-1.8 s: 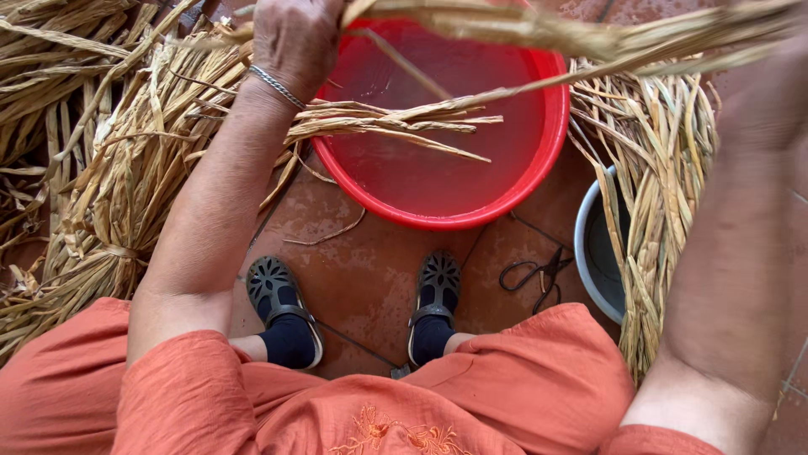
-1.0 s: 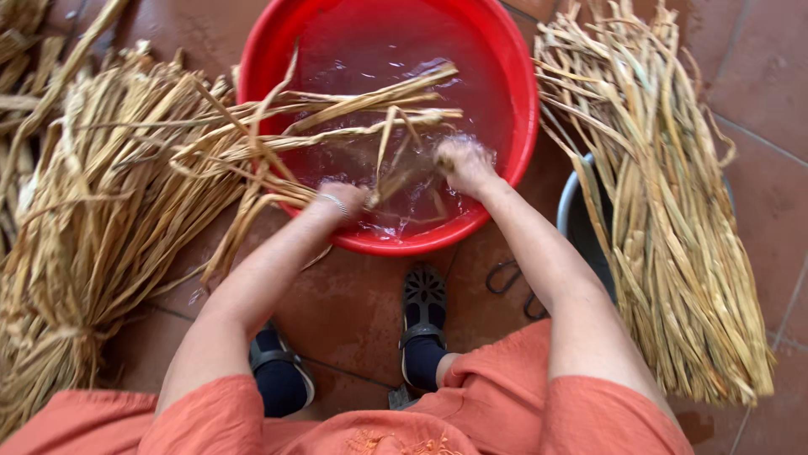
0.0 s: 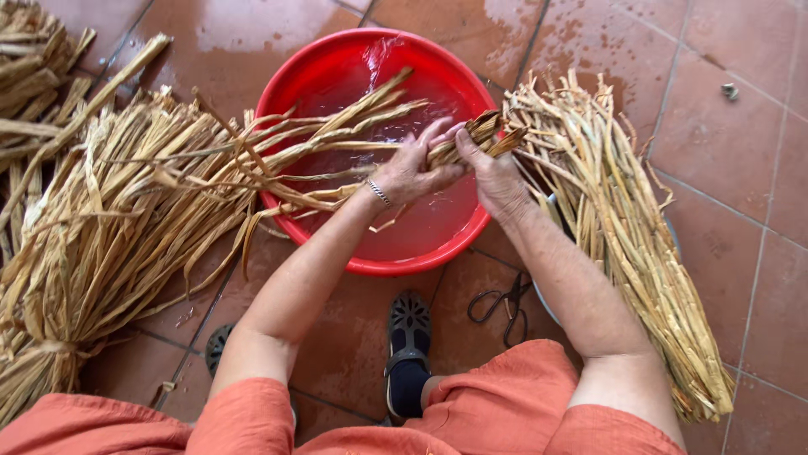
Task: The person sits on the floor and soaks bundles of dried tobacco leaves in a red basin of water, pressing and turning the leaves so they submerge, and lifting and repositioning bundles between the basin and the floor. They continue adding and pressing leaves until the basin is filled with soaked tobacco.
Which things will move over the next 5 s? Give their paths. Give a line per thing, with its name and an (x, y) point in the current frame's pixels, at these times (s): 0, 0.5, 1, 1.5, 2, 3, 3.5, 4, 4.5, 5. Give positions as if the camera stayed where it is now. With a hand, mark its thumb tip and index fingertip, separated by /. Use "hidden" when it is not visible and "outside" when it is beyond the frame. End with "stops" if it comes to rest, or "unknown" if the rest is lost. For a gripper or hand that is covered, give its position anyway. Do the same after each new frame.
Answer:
thick bunch of dried tan leaves: (372, 181) (400, 197) (398, 214) (391, 220) (408, 197) (404, 199) (433, 173) (460, 125) (455, 196) (644, 271)
left hand: (457, 176)/(451, 125) (445, 185)/(447, 181) (440, 176)/(442, 174) (477, 198)/(468, 181) (423, 216)/(410, 202) (356, 228)/(342, 214) (337, 192)/(338, 187) (307, 135)/(316, 132) (310, 134)/(314, 125) (480, 216)/(503, 204)
right hand: (459, 135)/(450, 135) (456, 133)/(472, 87) (457, 154)/(485, 95) (507, 124)/(488, 136) (582, 92)/(555, 108) (644, 123)/(618, 133) (735, 133)/(703, 138) (777, 170)/(719, 166) (659, 273)/(636, 273) (747, 401)/(722, 387)

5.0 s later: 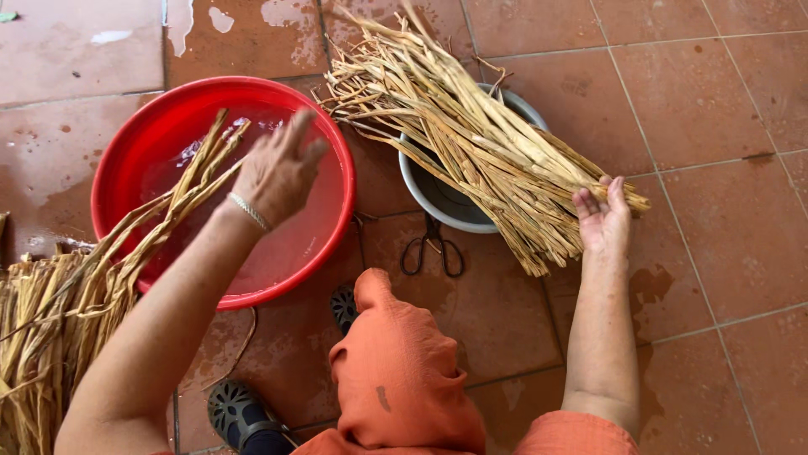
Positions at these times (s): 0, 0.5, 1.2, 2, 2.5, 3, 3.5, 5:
thin bunch of dried tan leaves: (158, 221) (158, 221) (140, 211) (180, 247) (172, 247) (174, 257) (159, 250) (229, 238)
left hand: (308, 169)/(318, 147) (217, 242)/(216, 232) (189, 208)/(178, 195) (247, 268)/(248, 252) (276, 222)/(279, 230) (275, 233)/(277, 228) (259, 208)/(267, 213) (256, 248)/(252, 249)
right hand: (627, 177)/(608, 179) (635, 203)/(655, 209) (421, 143)/(421, 140) (286, 201)/(290, 199) (267, 205)/(268, 207) (274, 201)/(273, 204) (272, 193)/(262, 201) (364, 109)/(354, 101)

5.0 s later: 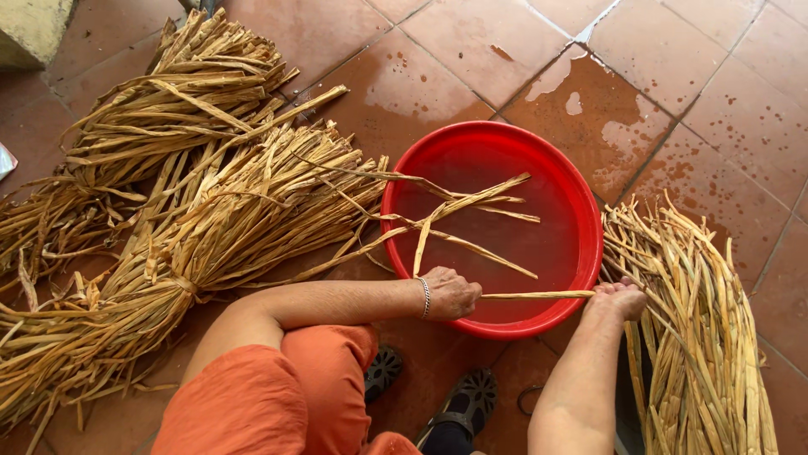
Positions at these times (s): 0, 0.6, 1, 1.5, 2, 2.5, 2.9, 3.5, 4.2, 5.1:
thin bunch of dried tan leaves: (461, 278) (454, 301) (441, 282) (436, 301) (430, 266) (429, 265) (434, 264) (453, 279) (459, 300) (428, 265)
left hand: (470, 305)/(462, 298) (450, 310)/(445, 305) (406, 279)/(406, 275) (436, 266)/(446, 259) (476, 270)/(479, 250) (500, 247)/(494, 252) (500, 276)/(491, 278) (489, 293)/(480, 289) (455, 307)/(452, 296) (456, 240)/(455, 235)
right hand: (630, 290)/(629, 279) (750, 352)/(745, 342) (752, 347)/(742, 336) (519, 291)/(522, 290) (500, 249)/(504, 247) (515, 229)/(499, 227) (547, 247)/(537, 245) (602, 277)/(597, 271) (736, 358)/(728, 352) (490, 263)/(489, 260)

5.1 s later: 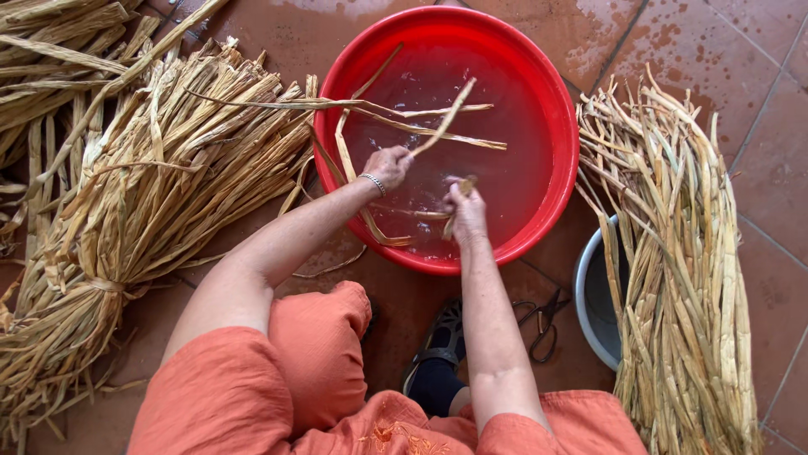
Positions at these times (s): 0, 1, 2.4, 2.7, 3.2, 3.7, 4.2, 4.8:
thin bunch of dried tan leaves: (385, 196) (372, 190) (415, 198) (426, 202) (465, 234) (458, 228) (404, 213) (398, 206)
left hand: (412, 161)/(411, 155) (451, 183)/(445, 186) (468, 227)/(461, 222) (464, 229)/(457, 223) (463, 252)/(458, 242) (417, 228)/(419, 217) (377, 198)/(372, 194) (372, 216)/(378, 213)
right hand: (454, 182)/(452, 178) (459, 173)/(449, 165) (592, 188)/(586, 185) (622, 194)/(612, 189) (703, 240)/(688, 230) (766, 275)/(740, 257) (540, 171)/(538, 172) (492, 119)/(496, 136)

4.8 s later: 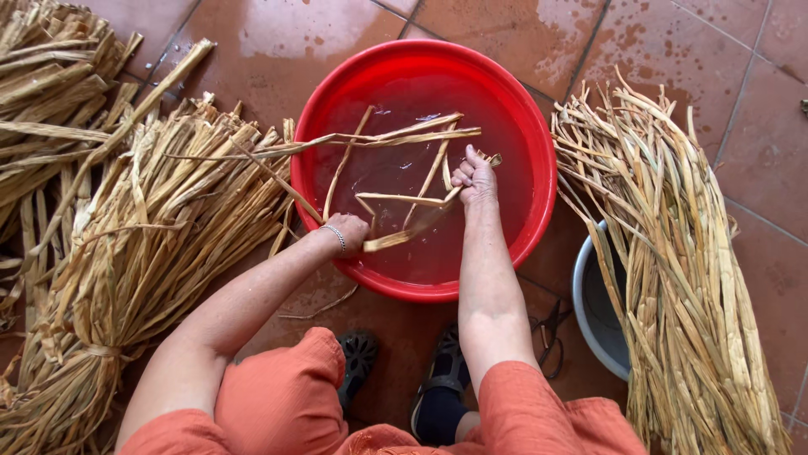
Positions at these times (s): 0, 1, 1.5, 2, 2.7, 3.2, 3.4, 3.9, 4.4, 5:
thin bunch of dried tan leaves: (385, 234) (386, 240) (396, 245) (430, 291) (450, 240) (493, 224) (476, 239) (483, 232) (406, 266) (406, 259)
left hand: (361, 246)/(367, 242) (411, 176)/(423, 159) (417, 211)/(426, 191) (525, 192)/(526, 183) (521, 194)/(526, 196) (477, 247)/(475, 247) (458, 258)/(455, 257) (394, 234)/(399, 231) (437, 201)/(444, 192) (452, 232)/(456, 218)
right hand: (467, 138)/(472, 154) (467, 178)/(463, 177) (488, 186)/(492, 187) (527, 183)/(517, 170) (637, 95)/(619, 98) (701, 183)/(696, 182) (708, 221)/(707, 216) (706, 225)/(689, 216) (480, 212)/(471, 212) (499, 197)/(492, 195)

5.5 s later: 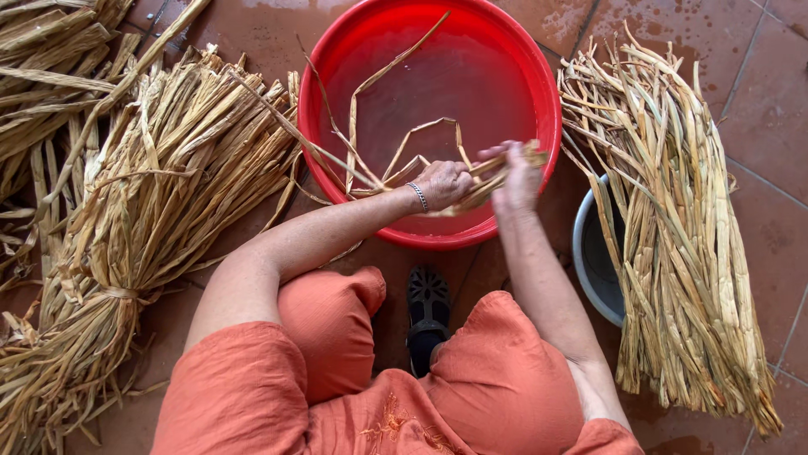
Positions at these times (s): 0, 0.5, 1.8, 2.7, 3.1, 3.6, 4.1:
thin bunch of dried tan leaves: (398, 187) (464, 185) (452, 156) (410, 162) (417, 150) (526, 173) outside
left hand: (469, 178)/(468, 186) (452, 201)/(447, 199) (383, 129)/(380, 129) (386, 178)/(391, 152) (490, 195)/(500, 154) (412, 166)/(415, 152) (659, 118)/(673, 106)
right hand: (519, 146)/(508, 146) (652, 184)/(644, 176) (627, 168)/(614, 167) (461, 186)/(465, 178) (529, 138)/(529, 143) (746, 169)/(756, 171) outside

